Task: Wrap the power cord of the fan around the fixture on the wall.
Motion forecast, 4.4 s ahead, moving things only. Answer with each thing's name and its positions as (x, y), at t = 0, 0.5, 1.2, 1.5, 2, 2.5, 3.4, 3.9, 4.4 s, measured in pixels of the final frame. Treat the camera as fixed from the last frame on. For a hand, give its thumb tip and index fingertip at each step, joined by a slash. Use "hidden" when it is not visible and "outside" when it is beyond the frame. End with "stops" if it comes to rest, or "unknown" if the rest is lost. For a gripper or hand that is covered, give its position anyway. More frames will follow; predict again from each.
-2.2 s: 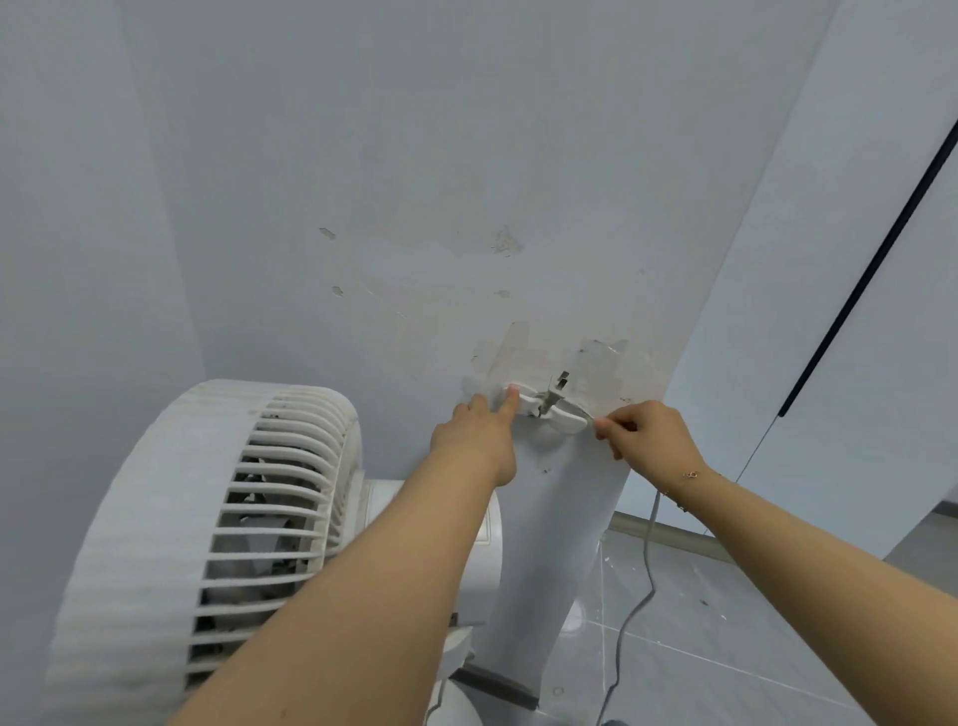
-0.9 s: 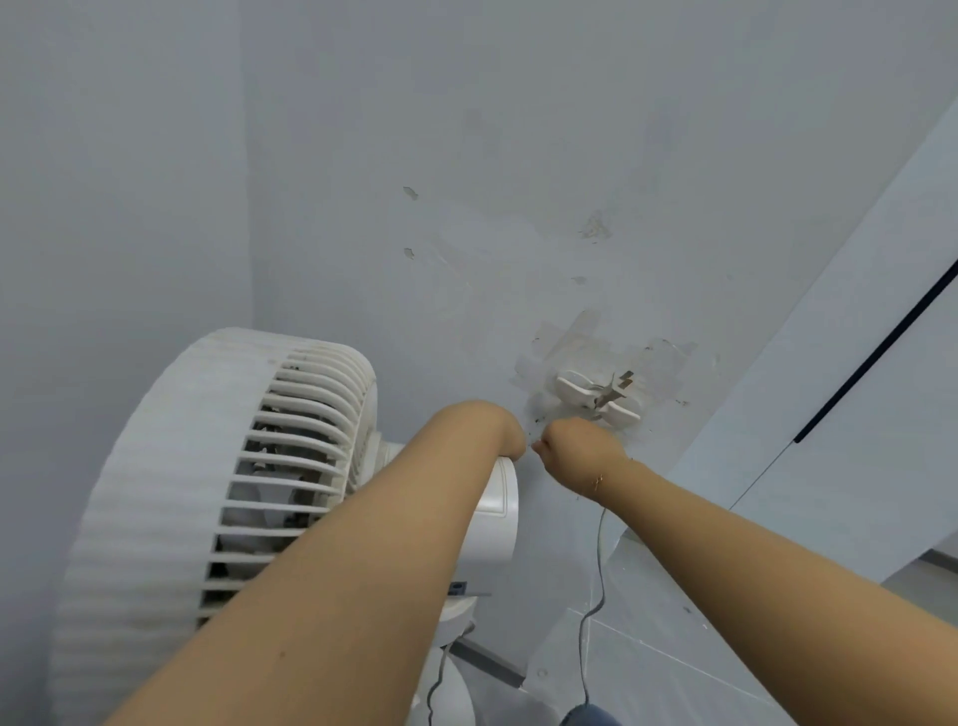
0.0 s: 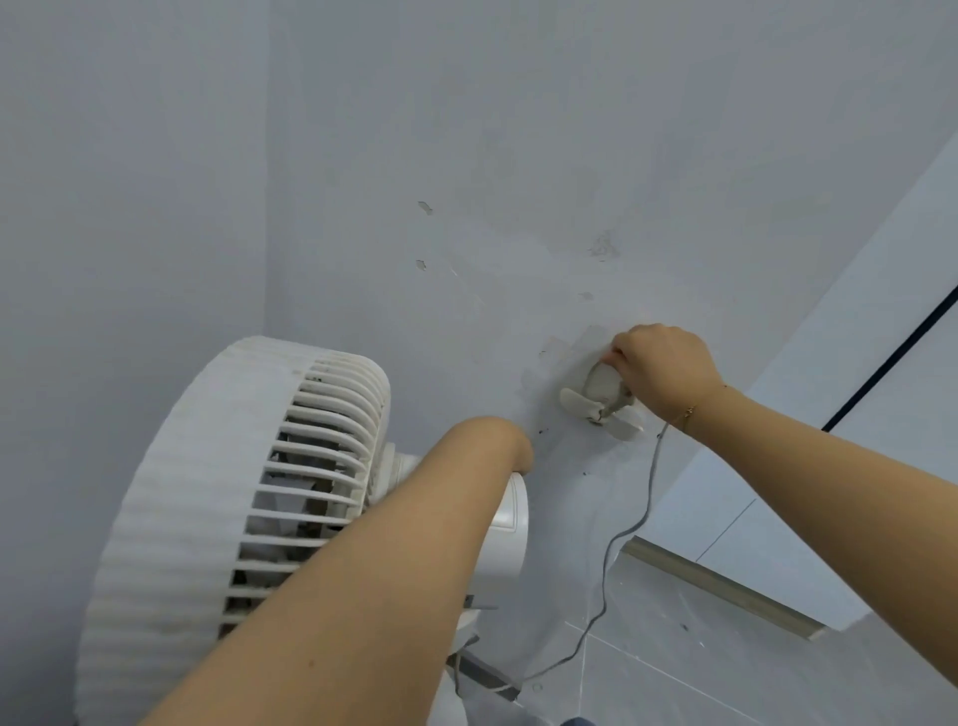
white fan power cord: (653, 479) (673, 524) (611, 466) (578, 467) (543, 459) (561, 462) (618, 375) (620, 382) (622, 373)
left hand: (506, 463)/(497, 452) (486, 434)/(494, 428) (547, 424)/(554, 435) (555, 424)/(551, 428) (565, 449)/(555, 449) (555, 412)/(557, 420) (575, 373)/(577, 381) (591, 388)/(581, 383) (585, 391)/(572, 386)
right hand: (610, 344)/(630, 358) (659, 401)/(655, 414) (604, 484)/(588, 490) (563, 492)/(540, 487) (526, 459)/(529, 509) (574, 493)/(574, 514) (661, 390)/(645, 387) (672, 397)/(663, 393) (660, 384)/(644, 384)

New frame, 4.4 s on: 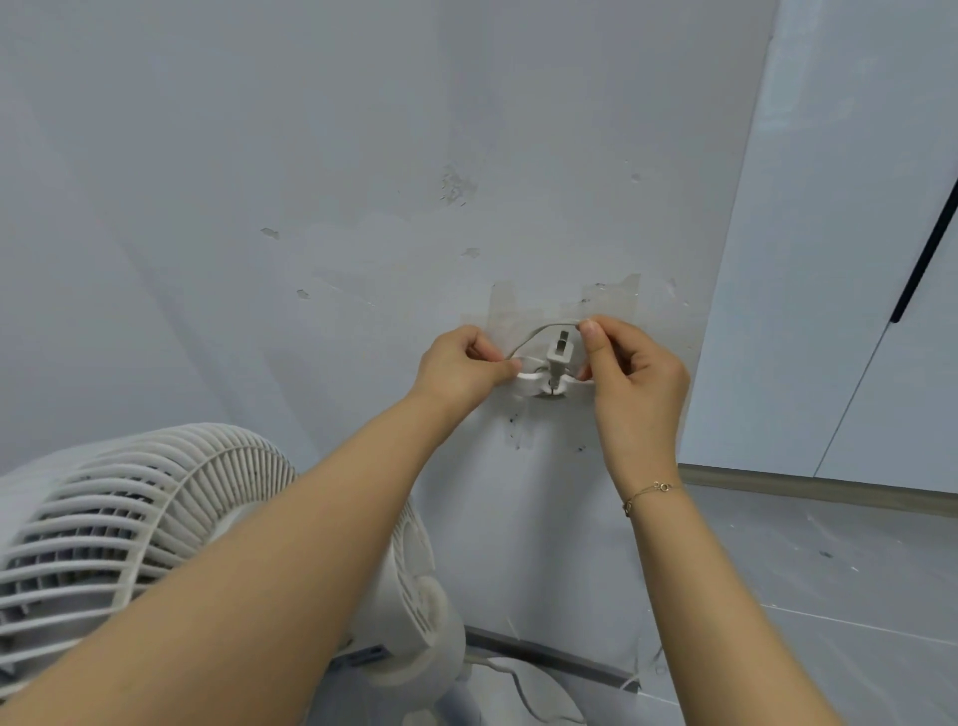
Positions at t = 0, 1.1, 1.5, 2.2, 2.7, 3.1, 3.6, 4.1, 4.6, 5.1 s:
white fan power cord: (548, 326) (634, 384) (601, 423) (516, 440) (498, 464) (525, 449) (538, 410) (540, 357) (571, 319) (613, 335)
left hand: (521, 361)/(498, 363) (513, 372)/(518, 377) (494, 402)/(498, 406) (522, 419)/(528, 416) (517, 417)/(520, 428) (498, 388)/(518, 392) (506, 381)/(516, 374) (501, 358)/(508, 363) (535, 359)/(519, 360) (533, 362)/(524, 366)
right hand: (592, 323)/(574, 331) (684, 392)/(662, 407) (610, 437)/(592, 452) (503, 461)/(493, 485) (505, 491)/(480, 516) (567, 469)/(551, 479) (581, 415)/(561, 421) (586, 355)/(577, 365) (620, 315)/(605, 327) (667, 334)/(647, 351)

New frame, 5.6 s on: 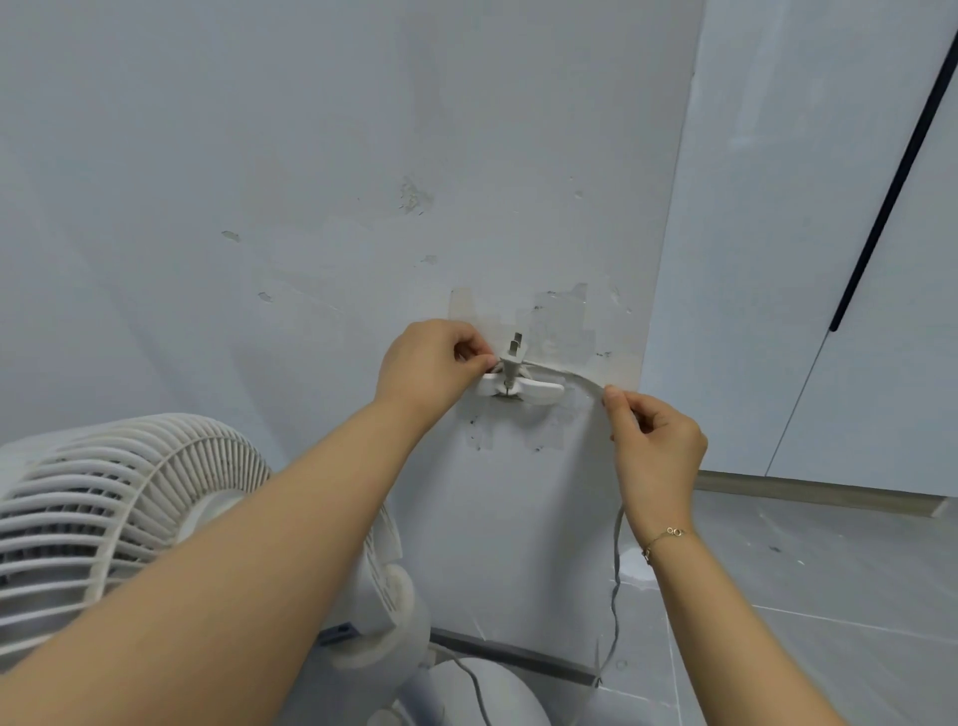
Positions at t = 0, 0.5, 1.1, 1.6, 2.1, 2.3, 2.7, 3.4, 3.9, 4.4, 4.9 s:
white fan power cord: (572, 376) (558, 415) (505, 425) (473, 431) (464, 435) (465, 446) (493, 410) (481, 349) (492, 330) (554, 337) (552, 345)
left hand: (490, 357)/(490, 361) (489, 361)/(491, 364) (434, 372)/(441, 377) (466, 410)/(469, 412) (471, 410)/(470, 423) (463, 396)/(464, 411) (459, 392)/(464, 387) (463, 377)/(472, 365) (473, 378)/(468, 369) (475, 367)/(479, 368) (495, 379)/(489, 368)
right hand: (616, 384)/(601, 395) (566, 423)/(551, 442) (499, 436)/(488, 449) (464, 451)/(463, 455) (467, 452)/(462, 458) (475, 468)/(472, 503) (528, 421)/(519, 441) (504, 347)/(492, 356) (519, 317)/(505, 332) (597, 322)/(582, 329) (591, 339)/(575, 346)

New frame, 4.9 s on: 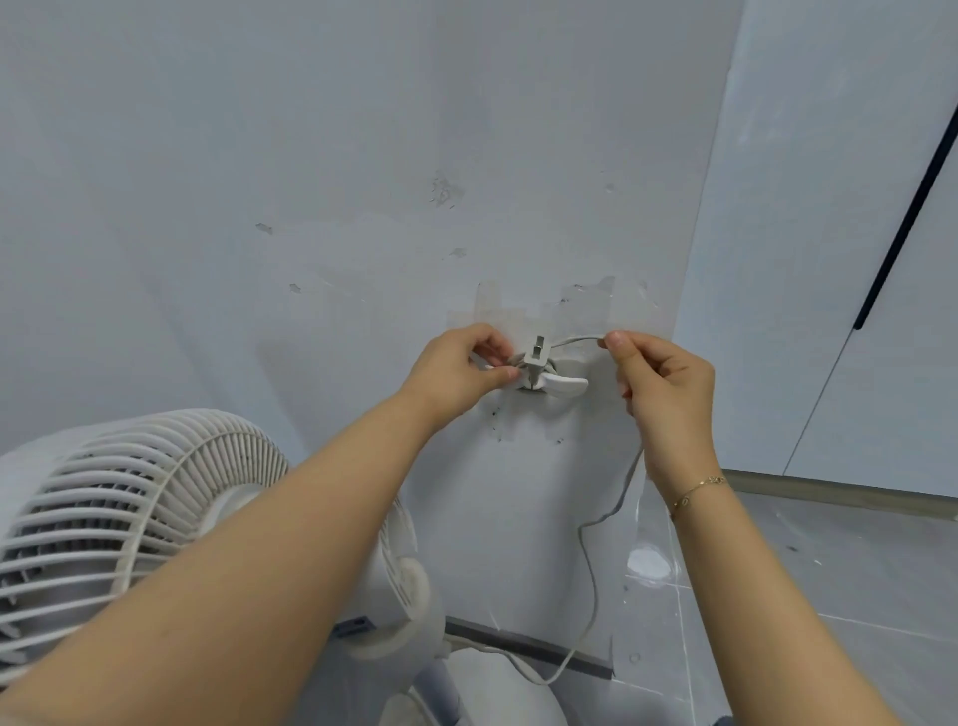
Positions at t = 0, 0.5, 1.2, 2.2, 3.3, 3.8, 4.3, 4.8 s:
white fan power cord: (578, 338) (579, 349) (566, 403) (508, 437) (510, 437) (508, 387) (525, 334) (581, 327)
left hand: (520, 371)/(514, 360) (515, 366)/(515, 360) (515, 354)/(519, 352) (482, 406)/(489, 408) (471, 388)/(481, 388) (494, 368)/(485, 368) (478, 357)/(488, 352) (507, 357)/(502, 363)
right hand: (617, 333)/(601, 339) (619, 346)/(603, 354) (568, 411)/(551, 421) (496, 486)/(474, 465) (554, 451)/(552, 474) (543, 398)/(535, 413) (575, 334)/(563, 345) (636, 330)/(618, 333)

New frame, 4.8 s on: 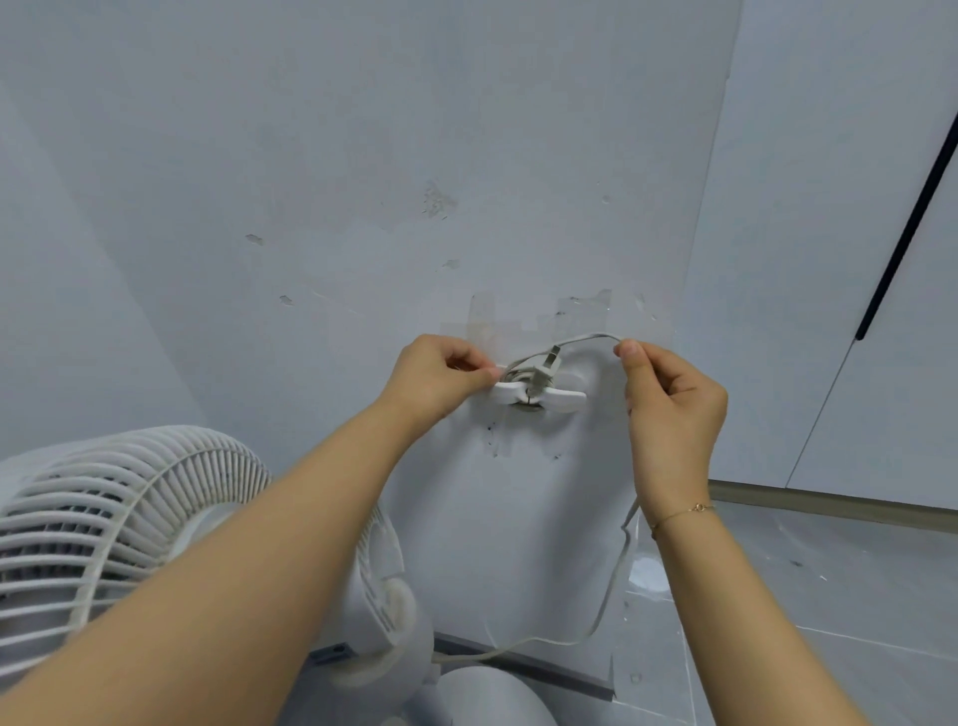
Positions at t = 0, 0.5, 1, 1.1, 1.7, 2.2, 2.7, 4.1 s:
white fan power cord: (576, 340) (585, 336) (591, 404) (578, 422) (542, 433) (520, 447) (492, 446) (502, 414)
left hand: (501, 370)/(496, 376) (498, 366)/(504, 370) (503, 370)/(502, 373) (503, 370)/(502, 372) (465, 374)/(472, 381) (476, 420)/(480, 421) (500, 440)/(501, 443) (482, 383)/(481, 384)
right hand: (633, 344)/(614, 346) (636, 339)/(619, 341) (612, 424)/(595, 424) (585, 439)/(568, 442) (535, 462)/(531, 466) (510, 490)/(486, 487) (473, 484)/(450, 488) (533, 417)/(522, 439)

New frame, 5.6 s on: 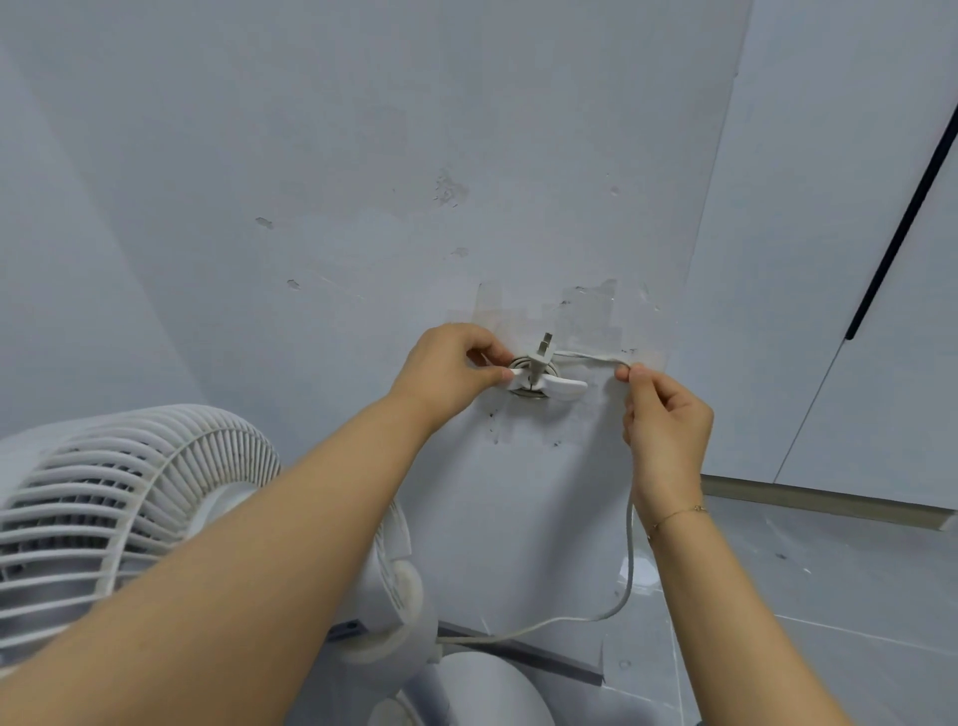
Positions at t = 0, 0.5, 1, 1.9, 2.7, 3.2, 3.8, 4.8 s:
white fan power cord: (587, 356) (567, 411) (535, 436) (471, 456) (506, 414) (503, 404) (525, 364) (563, 339)
left hand: (509, 373)/(512, 364) (508, 375)/(514, 357) (470, 376)/(474, 367) (477, 406)/(483, 411) (480, 387)/(485, 382) (472, 381)/(476, 382) (489, 361)/(496, 351) (523, 326)/(528, 331)
right hand: (637, 367)/(612, 371) (577, 423)/(559, 455) (527, 474)/(509, 464) (484, 478)/(488, 503) (536, 429)/(527, 447) (531, 420)/(526, 442) (545, 384)/(522, 392) (574, 355)/(547, 359)

